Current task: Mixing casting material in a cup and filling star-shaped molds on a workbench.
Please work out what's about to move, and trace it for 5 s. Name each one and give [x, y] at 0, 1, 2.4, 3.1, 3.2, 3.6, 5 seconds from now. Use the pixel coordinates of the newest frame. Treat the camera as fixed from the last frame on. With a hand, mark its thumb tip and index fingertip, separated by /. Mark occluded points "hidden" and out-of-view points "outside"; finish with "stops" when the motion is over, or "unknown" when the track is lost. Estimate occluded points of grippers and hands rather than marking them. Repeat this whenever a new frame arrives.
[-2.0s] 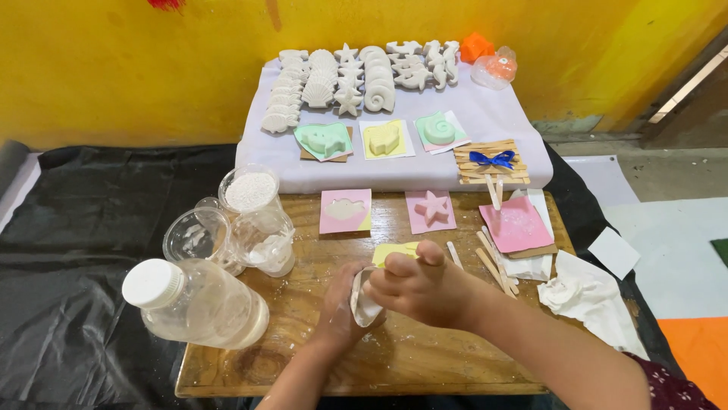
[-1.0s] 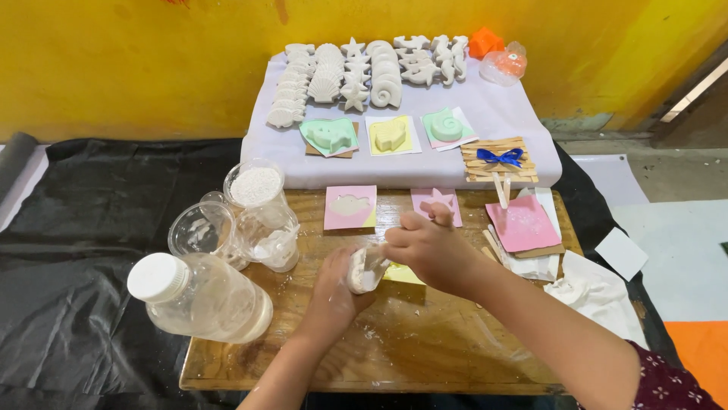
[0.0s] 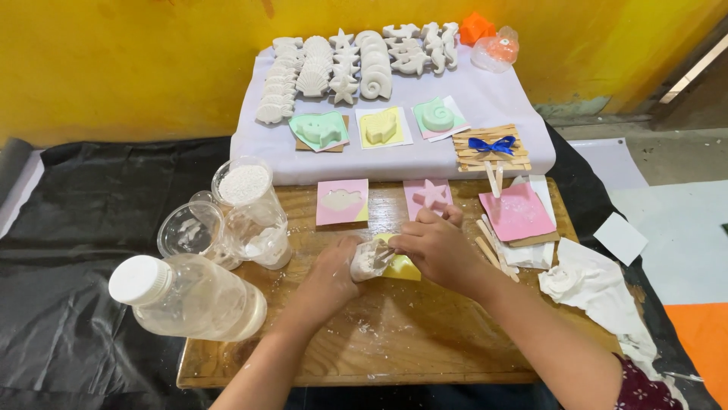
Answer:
small plastic mixing cup: [370, 260] [376, 260] [370, 256] [357, 272] [343, 269] [335, 272] [384, 321]
small metal whisk: [384, 254] [390, 253] [391, 254] [372, 274] [363, 258] [351, 247] [403, 317]
left hand: [373, 289]/[364, 248] [352, 287]/[367, 250] [362, 288]/[368, 247] [376, 285]/[356, 250] [367, 282]/[346, 252] [364, 287]/[337, 267] [393, 339]/[386, 304]
right hand: [390, 249]/[396, 251] [400, 248]/[403, 249] [402, 249]/[406, 249] [386, 251]/[388, 261] [407, 242]/[386, 233] [423, 264]/[426, 242] [422, 274]/[427, 245]

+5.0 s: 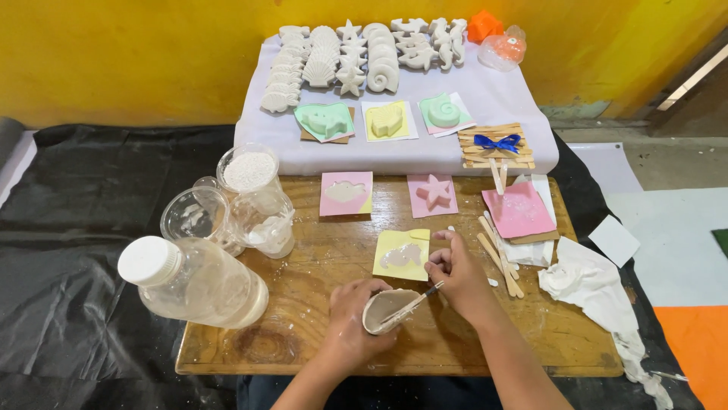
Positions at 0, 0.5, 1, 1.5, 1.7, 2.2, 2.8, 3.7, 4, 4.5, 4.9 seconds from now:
yellow seahorse mold: [402, 254] [402, 255] [401, 253] [399, 255] [397, 255] [397, 256] [398, 260] [402, 252] [401, 240] [398, 220] [398, 221]
wooden craft stick: [497, 261] [497, 261] [497, 261] [497, 261] [497, 261] [497, 261] [497, 261] [497, 261] [500, 267] [448, 248] [448, 248]
left hand: [396, 330]/[390, 295] [389, 370]/[369, 291] [372, 263]/[376, 263] [371, 262]/[375, 267] [370, 263]/[373, 266] [371, 262]/[373, 263] [371, 266]/[375, 268] [376, 257]/[378, 257] [375, 249]/[377, 249] [376, 235]/[378, 237] [377, 234]/[378, 235]
right hand: [428, 266]/[433, 238] [425, 267]/[436, 235] [426, 270]/[430, 233] [425, 269]/[426, 238] [425, 270]/[426, 238] [423, 273]/[423, 241] [424, 274]/[425, 242] [427, 267]/[430, 233] [426, 253]/[425, 221] [427, 221]/[427, 205] [432, 207]/[432, 191]

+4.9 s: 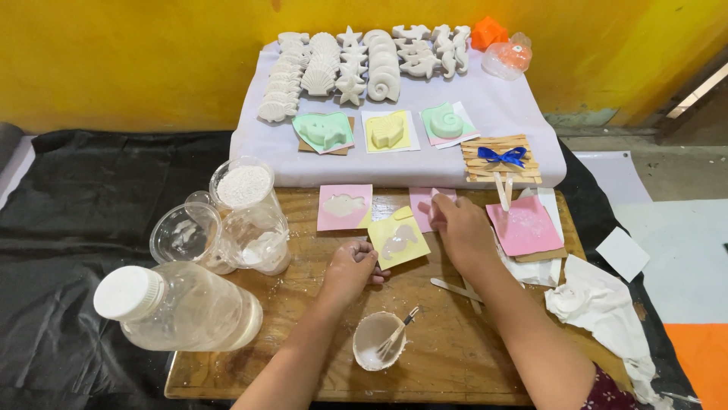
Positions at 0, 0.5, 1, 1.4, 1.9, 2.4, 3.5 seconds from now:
yellow seahorse mold: [398, 239] [398, 238] [406, 235] [410, 220] [405, 208] stops
pink star mold: [431, 208] [464, 271] [464, 288] [464, 288] [464, 288] [464, 288] [454, 290]
left hand: [376, 254]/[377, 254] [374, 251]/[378, 251] [380, 245]/[381, 241] [381, 239]/[384, 231] [391, 244]/[377, 225] [397, 243]/[373, 222] [383, 377]/[382, 306]
right hand: [434, 225]/[435, 208] [482, 274]/[479, 281] [441, 229]/[434, 231] [436, 224]/[432, 222] [432, 213]/[426, 210] [430, 211]/[424, 207] [454, 302]/[459, 279]

